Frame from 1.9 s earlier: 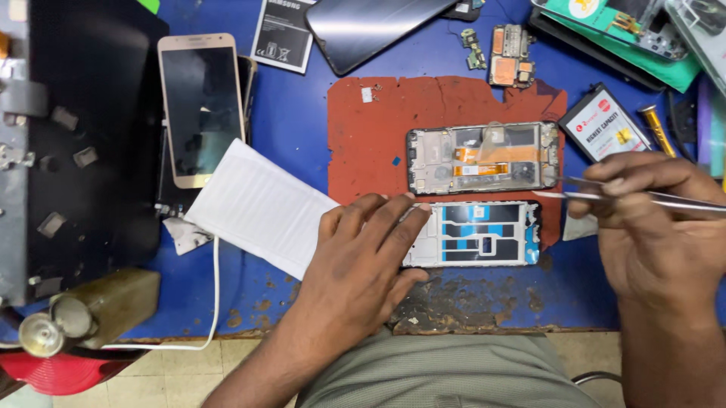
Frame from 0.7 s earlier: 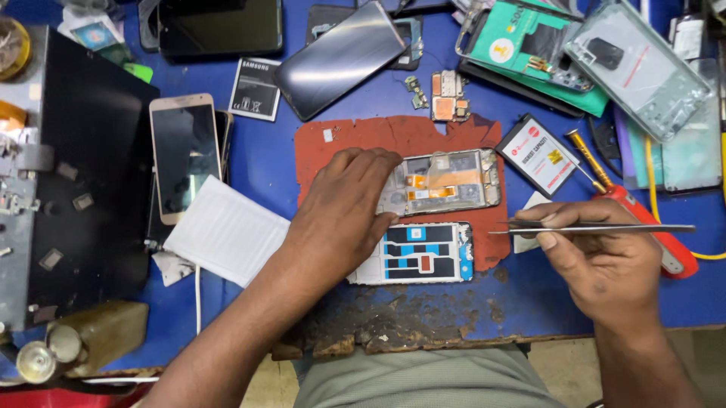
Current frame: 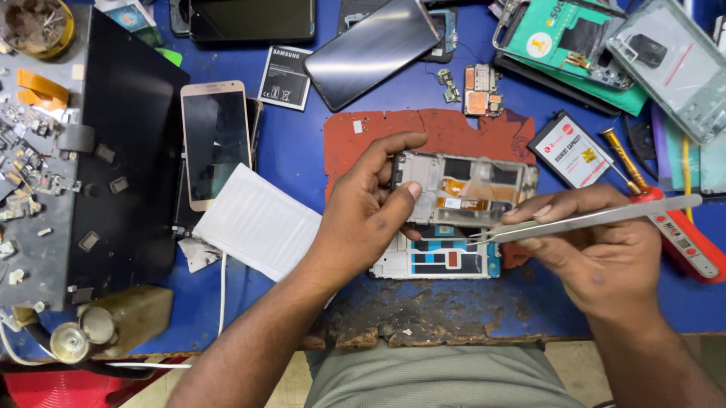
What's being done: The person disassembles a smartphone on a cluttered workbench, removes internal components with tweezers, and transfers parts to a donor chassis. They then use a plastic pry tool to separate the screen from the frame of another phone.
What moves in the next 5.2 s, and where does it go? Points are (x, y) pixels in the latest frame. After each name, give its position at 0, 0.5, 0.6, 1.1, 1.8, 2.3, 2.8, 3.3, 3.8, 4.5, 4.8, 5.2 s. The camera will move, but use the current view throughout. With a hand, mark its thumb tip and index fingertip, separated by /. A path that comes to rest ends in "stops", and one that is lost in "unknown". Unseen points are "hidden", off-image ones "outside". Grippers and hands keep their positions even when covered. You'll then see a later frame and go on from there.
metal tweezers: (590, 219) (548, 245) (552, 247) (551, 221) (612, 217) (566, 227) (558, 257) (547, 205) (546, 203) (543, 216) (536, 207) (530, 205)
grey phone frame with orange flex cable: (465, 192) (466, 207) (467, 207) (453, 237) (455, 235) (451, 245) (451, 249) (450, 261) (448, 262) stops
left hand: (415, 189)/(418, 138) (417, 202)/(425, 148) (419, 202)/(427, 148) (426, 209)/(428, 151) (442, 226)/(455, 198) (448, 239)/(463, 215) (448, 240)/(462, 219) (450, 250)/(457, 241) (448, 251)/(454, 244) (448, 255)/(454, 246) stops
right hand: (540, 238)/(551, 218) (483, 245)/(504, 229) (485, 246)/(506, 230) (496, 243)/(509, 218) (536, 222)/(566, 205) (498, 230)/(529, 211) (485, 238)/(510, 227) (506, 230)/(510, 209) (506, 226)/(510, 207) (502, 241)/(502, 224) (502, 234)/(499, 220) (502, 231)/(500, 217)

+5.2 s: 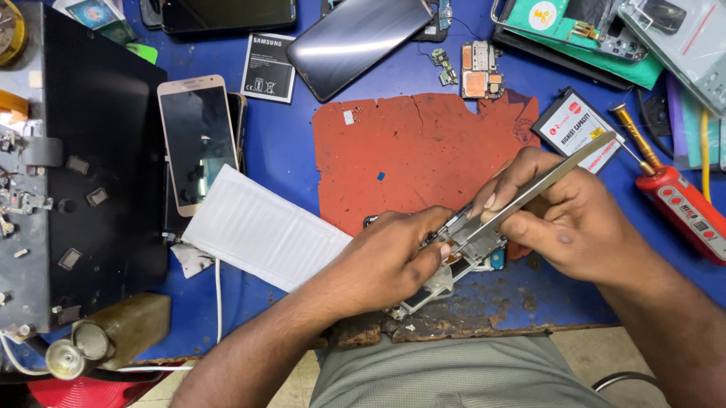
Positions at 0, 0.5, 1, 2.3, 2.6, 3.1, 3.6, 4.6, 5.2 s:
metal tweezers: (533, 192) (670, 183) (466, 263) (558, 149) (567, 171) (553, 207) (591, 170) (594, 183) (594, 183)
grey phone frame with orange flex cable: (447, 258) (408, 210) (300, 131) (425, 253) stops
white phone frame with blue stickers: (490, 260) (490, 260) (435, 245) (512, 141) (506, 141) (485, 174) stops
small thin blade: hidden hidden hidden hidden hidden hidden hidden (401, 259) (387, 271)
left hand: (446, 249)/(454, 235) (394, 201)/(402, 163) (276, 126)/(278, 78) (38, 284)/(26, 272) outside (31, 164)/(13, 153) unknown
right hand: (505, 220)/(501, 205) (642, 190)/(670, 171) (474, 274)/(488, 228) (565, 161)/(561, 152) (553, 178)/(556, 164) (534, 204)/(541, 186) (585, 179)/(596, 165) (430, 264)/(424, 256) (403, 295)/(403, 271)

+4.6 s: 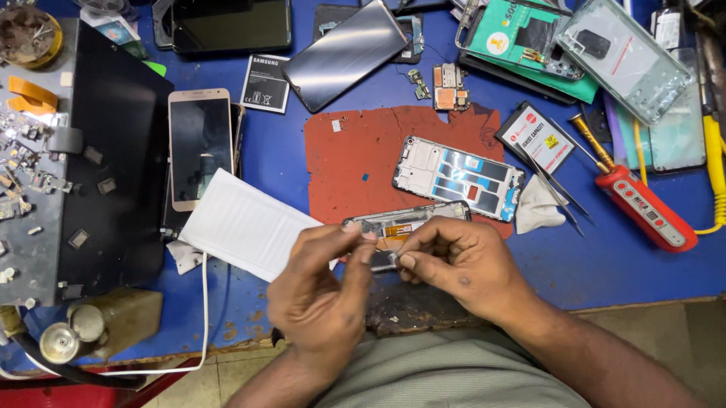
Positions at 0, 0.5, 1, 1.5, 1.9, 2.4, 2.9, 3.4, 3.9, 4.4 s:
small thin blade: (383, 250) (371, 259) (424, 239) (472, 222) (443, 224) (438, 239) stops
left hand: (366, 249)/(355, 229) (342, 232)/(353, 233) (281, 287)/(258, 225) (252, 249)/(189, 200) (418, 286)/(417, 222) (418, 292)/(414, 225) stops
right hand: (411, 258)/(405, 252) (385, 278)/(385, 254) (451, 263)/(445, 252) (489, 225)/(484, 215) (464, 229)/(458, 216) (457, 248)/(450, 235) (454, 258)/(445, 237) (450, 260)/(443, 240) (455, 255)/(449, 235) (457, 270)/(442, 241)

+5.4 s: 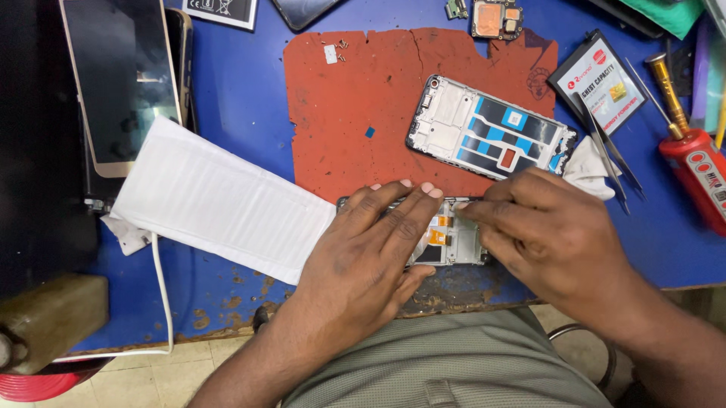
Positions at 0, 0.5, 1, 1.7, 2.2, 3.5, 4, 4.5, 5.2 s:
metal tweezers: (607, 147) (607, 147) (607, 147) (607, 147) (607, 147) (607, 147) (602, 146) (683, 107) (558, 263)
small thin blade: (454, 211) hidden hidden hidden hidden hidden (556, 217) stops
right hand: (478, 226)/(467, 209) (473, 246)/(459, 219) (472, 251)/(459, 222) (472, 248)/(463, 223) (469, 261)/(459, 224) (491, 254)/(482, 232) (604, 193)/(633, 174) (623, 172)/(657, 151) (486, 242)/(496, 223)

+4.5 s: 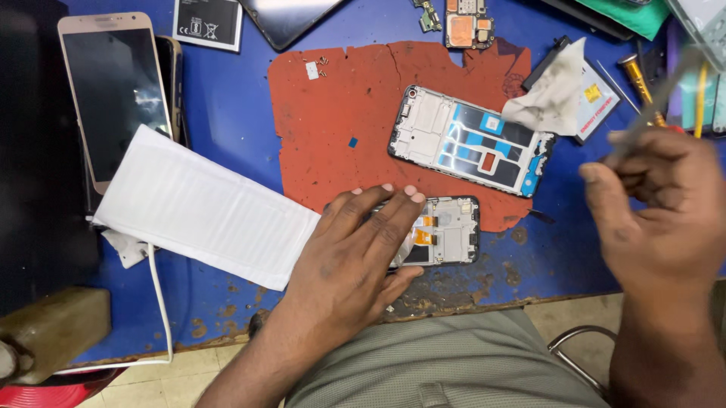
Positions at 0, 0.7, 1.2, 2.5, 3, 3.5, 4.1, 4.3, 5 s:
metal tweezers: (656, 104) (538, 262) (526, 264) (508, 301) (526, 270) (528, 261) (527, 266) (520, 272) (503, 301)
right hand: (605, 170)/(637, 149) (473, 244)/(481, 225) (466, 244)/(468, 234) (454, 257)/(459, 249) (463, 246)/(472, 240) (465, 243)/(467, 235) (460, 244)/(469, 237) (456, 250)/(464, 238) (460, 256)/(453, 245)

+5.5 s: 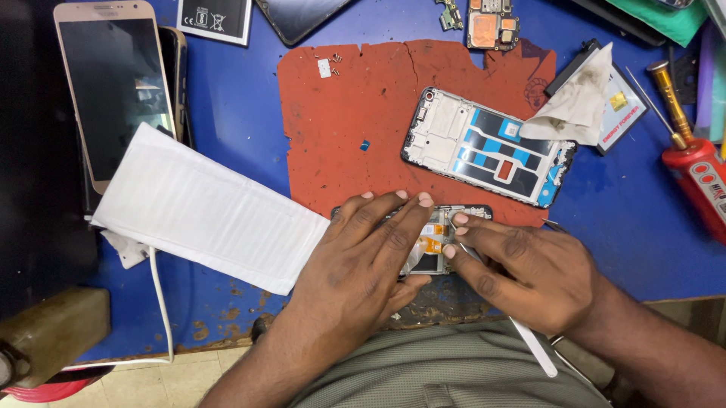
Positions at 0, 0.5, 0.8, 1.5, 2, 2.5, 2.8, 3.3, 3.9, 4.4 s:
metal tweezers: (510, 317) (546, 290) (559, 269) (570, 266) (559, 266) (567, 258) (566, 255) (623, 225) (539, 304) (531, 317)
grey phone frame with orange flex cable: (424, 241) (424, 241) (424, 241) (424, 241) (424, 241) (424, 241) (424, 241) (424, 241) (436, 249) (442, 251)
left hand: (427, 284)/(423, 202) (429, 285)/(425, 201) (426, 285)/(426, 197) (425, 283)/(426, 200) (425, 283)/(425, 202) (426, 283)/(426, 199) (426, 283)/(426, 199) (427, 282)/(430, 204) (435, 277)/(436, 266) (442, 280)/(434, 273)
right hand: (468, 264)/(457, 248) (470, 248)/(469, 235) (479, 238)/(485, 228) (484, 241)/(501, 230) (478, 236)/(495, 233) (478, 234)/(491, 230) (477, 230)/(492, 228) (530, 214)/(545, 208) (476, 247)/(489, 223) (483, 256)/(490, 235)

